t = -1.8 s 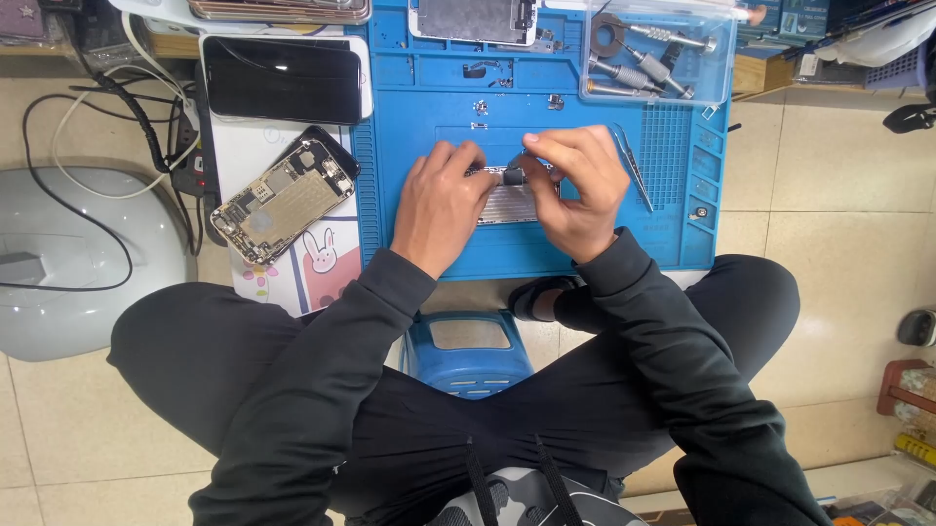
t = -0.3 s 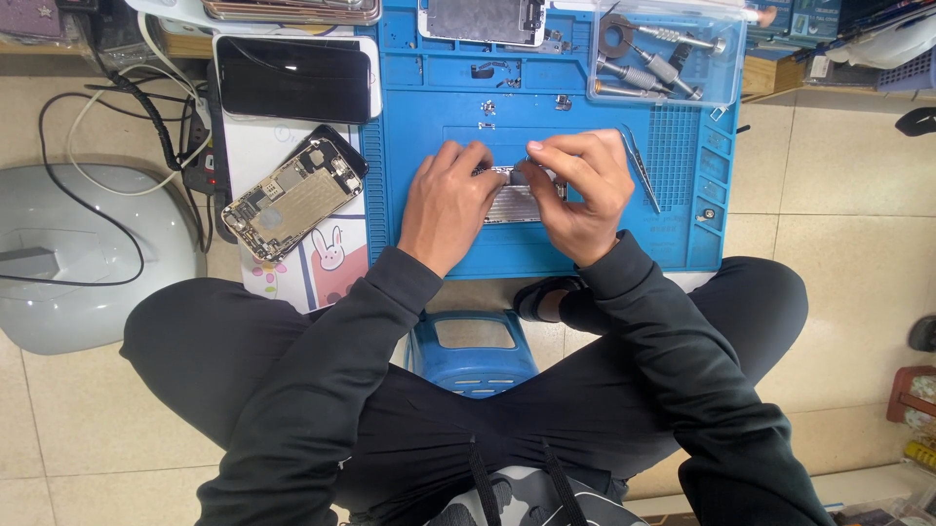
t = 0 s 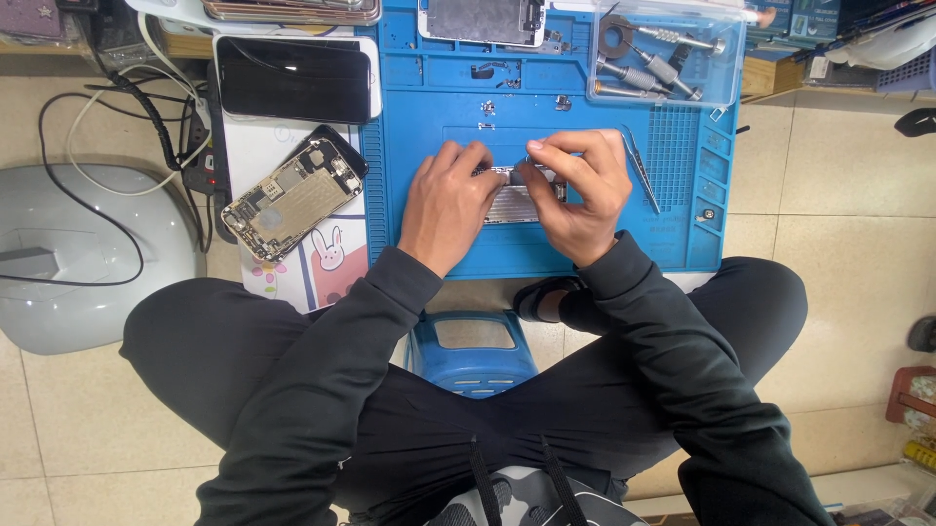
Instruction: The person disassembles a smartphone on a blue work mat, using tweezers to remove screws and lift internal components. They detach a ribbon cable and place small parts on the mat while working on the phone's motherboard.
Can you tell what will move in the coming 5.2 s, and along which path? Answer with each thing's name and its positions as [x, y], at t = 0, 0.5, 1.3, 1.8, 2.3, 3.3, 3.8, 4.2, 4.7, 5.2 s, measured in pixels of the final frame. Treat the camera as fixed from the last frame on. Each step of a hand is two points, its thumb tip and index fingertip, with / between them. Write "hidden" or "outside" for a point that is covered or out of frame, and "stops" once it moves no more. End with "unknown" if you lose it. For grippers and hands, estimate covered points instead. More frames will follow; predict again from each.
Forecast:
blue-handled precision screwdriver: [525, 165] [526, 163] [526, 164] [527, 162] [527, 162] [522, 157] [537, 152] [558, 146] [556, 148] [590, 134]
right hand: [528, 158]/[525, 144] [532, 156]/[527, 142] [532, 158]/[524, 144] [535, 157]/[528, 143] [529, 158]/[525, 144] [523, 167]/[527, 134] [530, 163]/[553, 128] [542, 162]/[588, 112] [540, 162]/[584, 114] [561, 146]/[624, 97]

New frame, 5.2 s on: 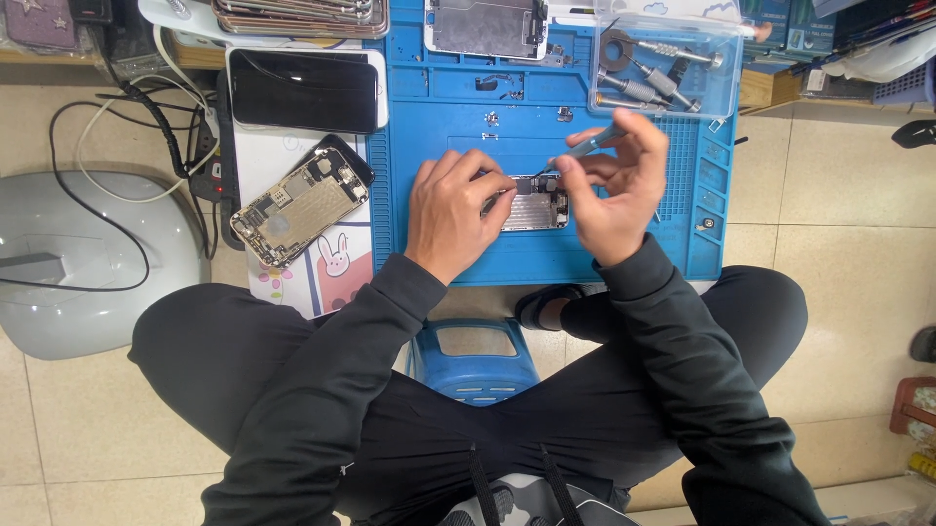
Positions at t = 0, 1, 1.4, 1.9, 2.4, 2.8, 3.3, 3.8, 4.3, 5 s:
blue-handled precision screwdriver: [591, 145] [659, 74] [667, 86] stops
curved metal tweezers: [641, 180] [641, 180] [641, 180] [644, 176] [668, 192] [683, 191] [632, 232] [624, 236] [619, 237] [679, 174]
left hand: [511, 189]/[509, 189] [513, 202]/[503, 213] [515, 191]/[515, 199] [522, 201]/[520, 205] [530, 200]/[525, 207] [538, 203]/[539, 207] [546, 206]/[545, 208] [544, 205]/[546, 205] [544, 205]/[546, 207] [507, 192]/[511, 179]
right hand: [563, 156]/[623, 109] [662, 79]/[655, 69] [682, 96]/[659, 82] [641, 183]/[653, 176] [667, 188]/[641, 174] [656, 191]/[642, 184] [581, 218]/[590, 219] [579, 220]/[578, 227] [573, 219]/[574, 226] [640, 165]/[644, 164]

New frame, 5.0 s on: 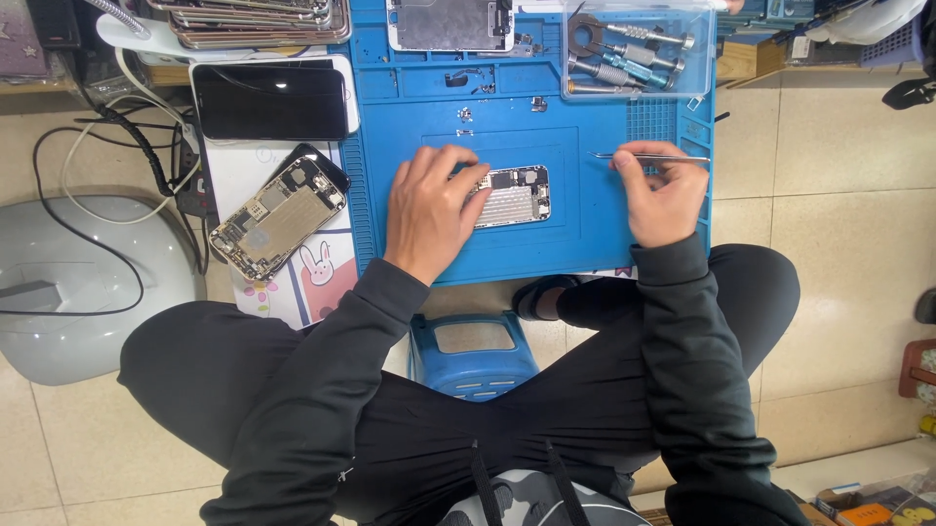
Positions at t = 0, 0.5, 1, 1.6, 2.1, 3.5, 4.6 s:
blue-handled precision screwdriver: [636, 70] [636, 70] [636, 70] [636, 70] [636, 70] [640, 70] [561, 154]
curved metal tweezers: [654, 158] [637, 160] [638, 161] [626, 161] [598, 144] stops
right hand: [617, 150]/[621, 150] [611, 157]/[613, 153] [609, 157]/[611, 154] [622, 163]/[620, 135] [614, 200]/[617, 152] [640, 72]/[652, 63] [540, 159]/[559, 150]

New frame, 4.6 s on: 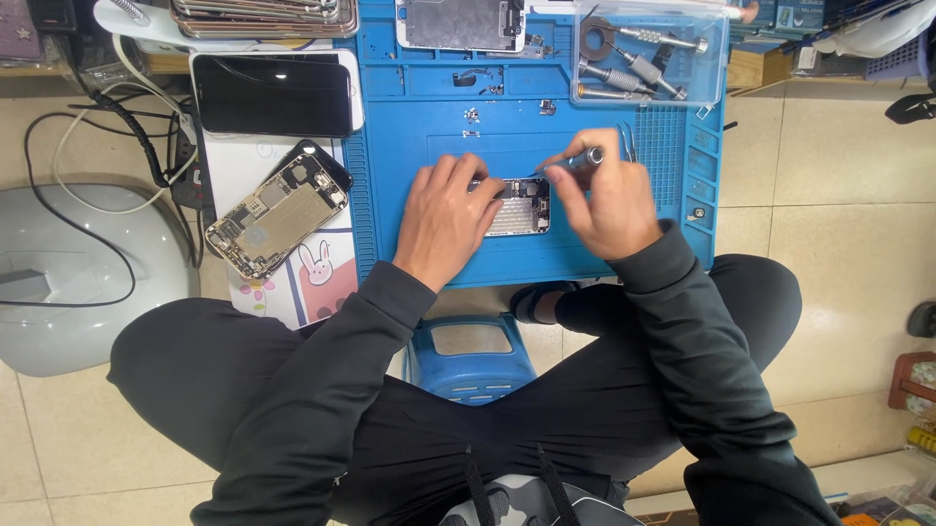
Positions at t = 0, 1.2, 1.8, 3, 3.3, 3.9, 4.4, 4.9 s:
blue-handled precision screwdriver: [575, 161] [539, 169] [536, 171] [544, 175] [540, 176] [538, 174] stops
right hand: [550, 164]/[571, 156] [517, 170]/[530, 159] [521, 168]/[515, 148] [525, 166]/[526, 152] [526, 171]/[524, 156] [523, 168]/[519, 159] [526, 167]/[521, 154] [518, 167]/[515, 153]

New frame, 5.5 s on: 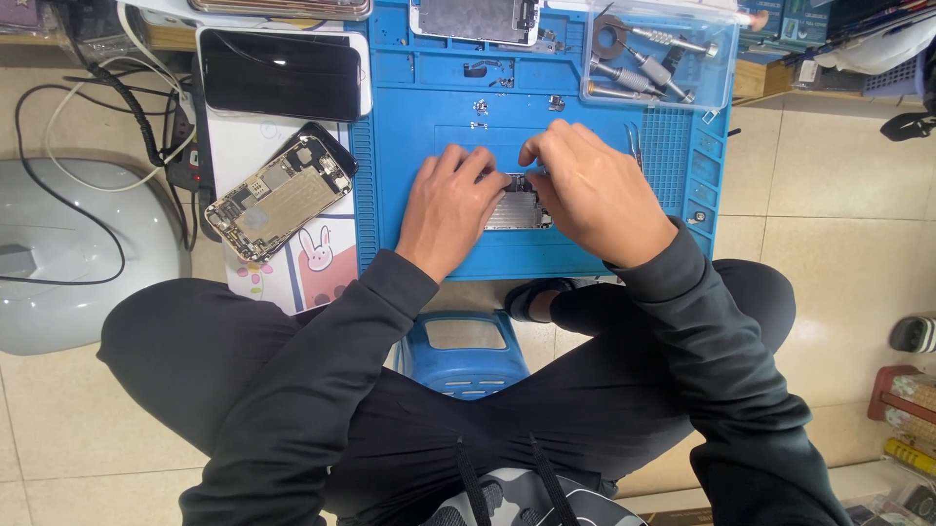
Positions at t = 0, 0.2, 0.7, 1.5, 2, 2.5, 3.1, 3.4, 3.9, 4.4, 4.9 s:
blue-handled precision screwdriver: [537, 167] [549, 169] [545, 165] [534, 169] [542, 172] [538, 171] [683, 62] [692, 47] [663, 69] stops
silver precision screwdriver: [658, 73] [658, 73] [658, 73] [658, 73] [658, 73] [658, 73] [658, 73] [658, 73] [659, 73] [682, 58] [597, 146]
right hand: [537, 177]/[532, 161] [527, 163]/[539, 155] [532, 159]/[534, 149] [537, 176]/[535, 162] [543, 182]/[542, 171] [536, 182]/[538, 158] [679, 65]/[682, 47] [679, 52]/[678, 39] [659, 76]/[682, 71] [710, 57]/[704, 58] [592, 136]/[603, 138]

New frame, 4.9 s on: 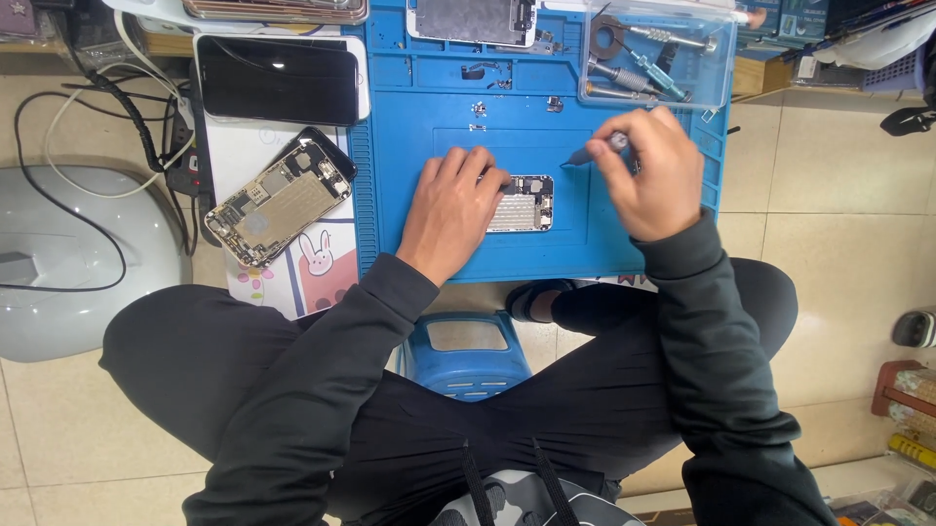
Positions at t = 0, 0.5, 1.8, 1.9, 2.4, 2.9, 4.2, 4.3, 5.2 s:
silver precision screwdriver: [595, 149] [579, 154] [536, 173] [540, 170] [536, 172] [536, 175] [604, 98] [651, 67] [649, 68]
right hand: [590, 138]/[601, 140] [563, 157]/[583, 138] [527, 170]/[530, 165] [529, 163]/[538, 160] [543, 163]/[533, 156] [545, 166]/[536, 152] [637, 98]/[631, 87] [678, 78]/[671, 63] [685, 81]/[679, 78]

